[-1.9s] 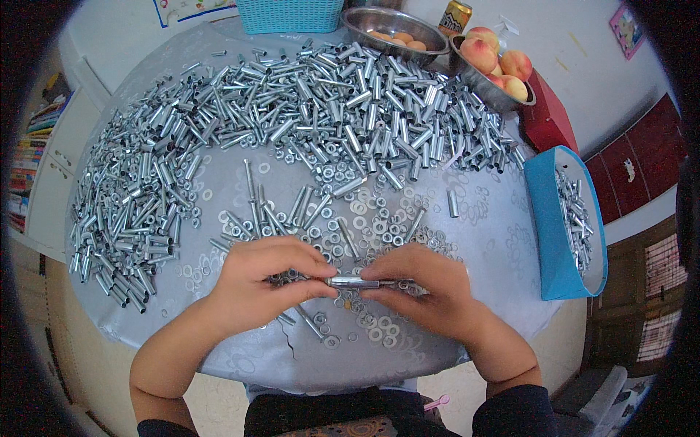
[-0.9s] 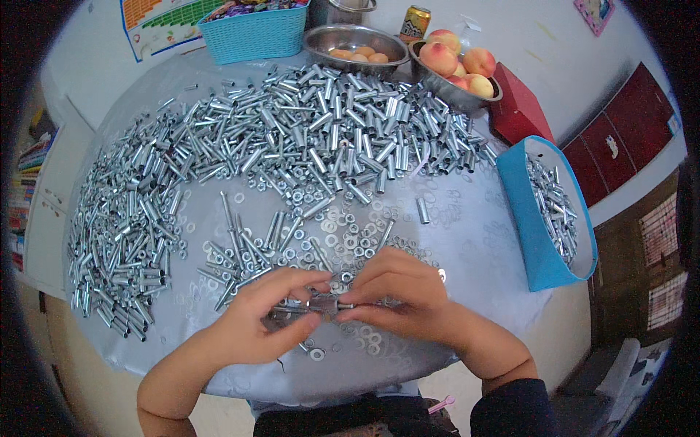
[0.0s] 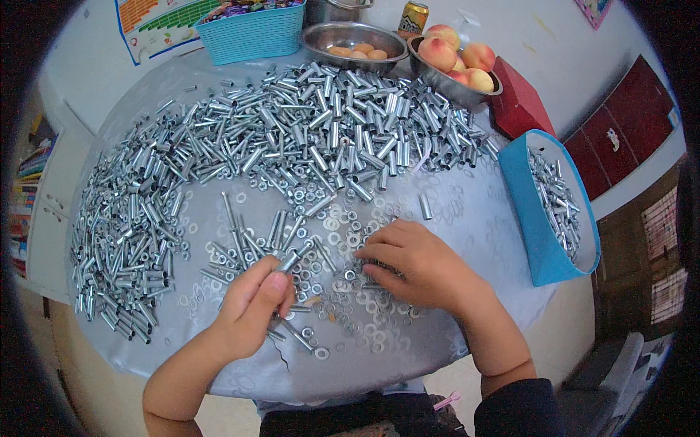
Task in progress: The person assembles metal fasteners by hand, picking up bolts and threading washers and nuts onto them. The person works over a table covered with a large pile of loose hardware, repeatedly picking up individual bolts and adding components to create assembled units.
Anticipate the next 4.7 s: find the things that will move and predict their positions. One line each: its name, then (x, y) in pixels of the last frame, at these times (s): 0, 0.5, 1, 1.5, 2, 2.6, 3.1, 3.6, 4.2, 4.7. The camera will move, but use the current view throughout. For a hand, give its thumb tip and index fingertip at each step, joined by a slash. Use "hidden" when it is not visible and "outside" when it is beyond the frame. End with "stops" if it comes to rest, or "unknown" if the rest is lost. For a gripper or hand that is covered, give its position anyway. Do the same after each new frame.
silver bolt with sleeve fitted: (290, 260) (287, 257) (300, 264) (308, 274) (318, 284) (320, 289) (320, 289) (320, 289) (318, 287) (323, 295)
thin metal washer: hidden hidden (343, 264) (348, 262) (349, 272) (339, 286) (340, 283) (336, 283) (335, 283) (336, 291)
left hand: (281, 276)/(284, 290) (280, 270)/(281, 292) (291, 276)/(289, 300) (301, 288)/(296, 304) (311, 299)/(299, 307) (314, 303)/(310, 303) (315, 306)/(315, 303) (314, 304)/(314, 299) (312, 303)/(313, 299) (318, 312)/(320, 303)
right hand: (371, 271)/(365, 255) (356, 292)/(345, 277) (359, 273)/(350, 262) (359, 268)/(361, 257) (352, 284)/(352, 271) (352, 297)/(347, 285) (355, 287)/(345, 273) (353, 290)/(341, 275) (354, 291)/(348, 276) (350, 302)/(342, 286)

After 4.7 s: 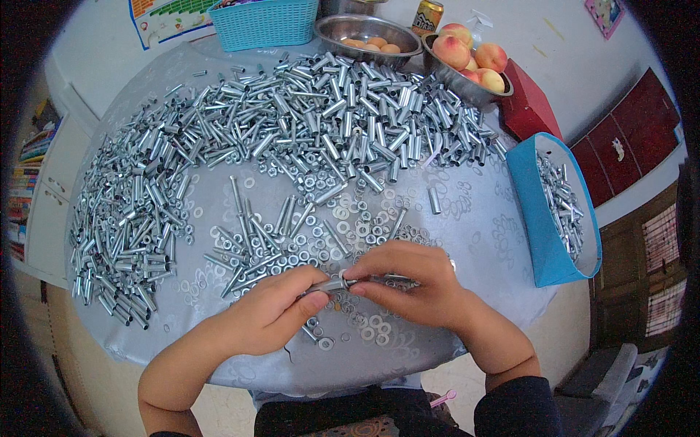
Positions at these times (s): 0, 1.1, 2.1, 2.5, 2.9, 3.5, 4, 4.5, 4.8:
silver bolt with sleeve fitted: (330, 284) (341, 285) (318, 252) (320, 251) (319, 251) (322, 254) (338, 272) (329, 266) (325, 262)
left hand: (325, 301)/(326, 292) (326, 304)/(332, 288) (315, 274)/(320, 266) (315, 274)/(321, 264) (315, 275)/(320, 265) (318, 277)/(321, 267) (325, 297)/(325, 284) (320, 289)/(318, 280) (319, 283)/(317, 275)
right hand: (357, 292)/(351, 275) (363, 301)/(347, 269) (359, 286)/(347, 269) (356, 287)/(345, 265) (354, 287)/(346, 269) (363, 261)/(360, 251) (370, 266)/(364, 250) (383, 246)/(378, 236) (375, 278)/(357, 268)

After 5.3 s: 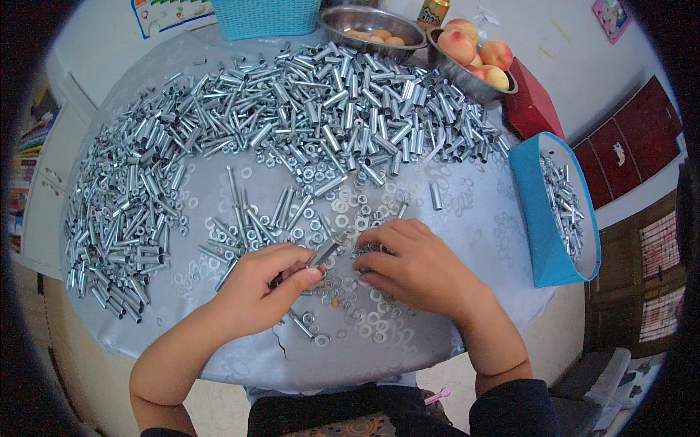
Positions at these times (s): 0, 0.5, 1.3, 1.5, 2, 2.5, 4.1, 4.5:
silver bolt with sleeve fitted: (323, 255) (334, 265) (326, 261) (325, 259) (327, 260) (332, 261) (333, 267) (334, 267)
left hand: (315, 276)/(314, 270) (319, 289)/(316, 276) (316, 282)/(315, 269) (316, 281)/(316, 270) (318, 283)/(315, 270) (318, 287)/(317, 271) (318, 292)/(317, 276) (318, 293)/(316, 279)
right hand: (372, 279)/(364, 265) (370, 267)/(367, 246) (394, 233)/(396, 209) (397, 237)/(397, 218) (373, 261)/(371, 246) (377, 259)/(382, 201) (371, 265)/(355, 246) (367, 265)/(358, 245)

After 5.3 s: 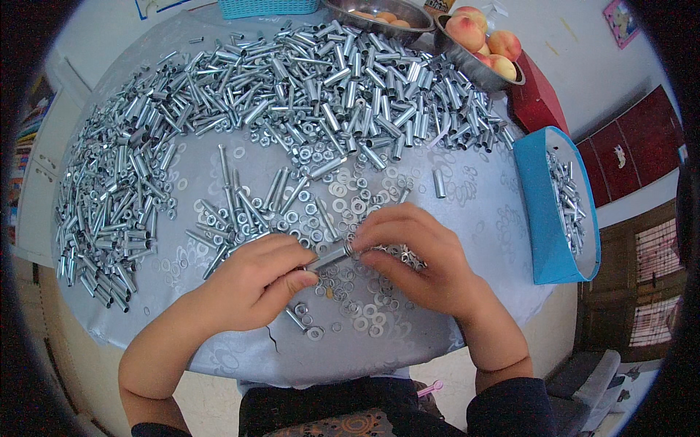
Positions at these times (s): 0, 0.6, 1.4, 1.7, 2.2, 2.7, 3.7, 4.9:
silver bolt with sleeve fitted: (329, 258) (325, 256) (328, 258) (329, 258) (332, 261) (333, 263) (331, 263) (335, 280)
silver hex nut: hidden (380, 220) (399, 207) (400, 226) (370, 247) (365, 250) (359, 250) (364, 274)
left hand: (311, 282)/(309, 268) (310, 279)/(307, 265) (311, 283)/(308, 269) (312, 283)/(308, 271) (313, 286)/(309, 273) (313, 288)/(311, 274) (311, 285)/(307, 268) (312, 299)/(307, 288)
right hand: (369, 257)/(361, 237) (378, 233)/(362, 216) (385, 227)/(382, 200) (402, 225)/(377, 188) (381, 242)/(356, 192) (369, 247)/(350, 219) (367, 262)/(358, 244) (359, 294)/(354, 267)

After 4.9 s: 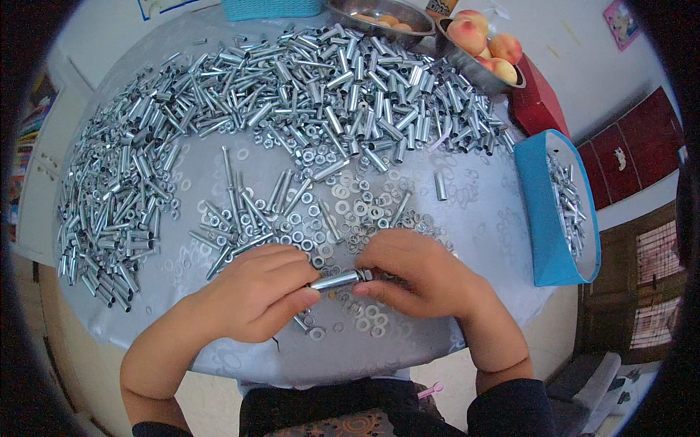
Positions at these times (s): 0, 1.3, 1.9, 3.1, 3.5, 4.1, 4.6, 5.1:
silver bolt with sleeve fitted: (337, 281) (337, 284) (342, 287) (338, 275) (334, 277) (328, 291) (566, 142) hidden
silver hex nut: (366, 275) (369, 280) (370, 281) (368, 270) (365, 275) (492, 186) (565, 121) hidden
left hand: (315, 299)/(310, 288) (315, 307)/(312, 295) (318, 306)/(314, 293) (315, 298)/(312, 280) (317, 293)/(313, 286) (317, 299)/(313, 280) (304, 268)/(295, 214) (275, 230)/(272, 185)
right hand: (360, 294)/(356, 268) (358, 300)/(358, 277) (364, 291)/(371, 283) (355, 286)/(362, 269) (350, 296)/(359, 270) (349, 272)/(370, 315) (572, 156)/(554, 165) (425, 203)/(418, 216)

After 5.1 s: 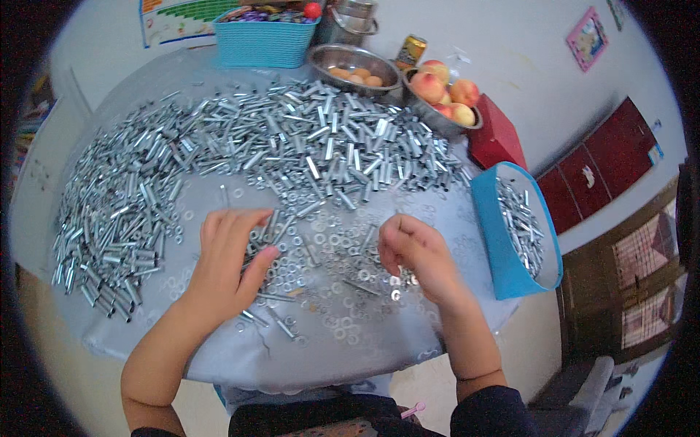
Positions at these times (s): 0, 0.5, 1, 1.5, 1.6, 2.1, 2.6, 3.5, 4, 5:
long silver bolt: (306, 247) (313, 244) (318, 242) (326, 259) (344, 247) (368, 219) (369, 224) (366, 225) (356, 237) (341, 240)
silver metal sleeve: (311, 208) (311, 208) (311, 208) (311, 208) (311, 208) (311, 209) (324, 210) (326, 230) (337, 245) (329, 241)
left hand: (268, 254)/(268, 218) (234, 251)/(250, 230) (243, 247)/(253, 228) (242, 232)/(244, 216) (238, 225)/(241, 209) (297, 220)/(292, 207) (320, 227)/(314, 208) (325, 248)/(319, 226) (335, 264)/(331, 237) (328, 252)/(342, 225)
right hand: (386, 231)/(382, 242) (317, 278)/(303, 243) (335, 265)/(327, 258) (340, 265)/(336, 256) (349, 253)/(343, 246) (387, 210)/(374, 208) (387, 215)/(374, 211) (396, 213)/(380, 210) (379, 223)/(364, 222) (361, 233)/(350, 222)

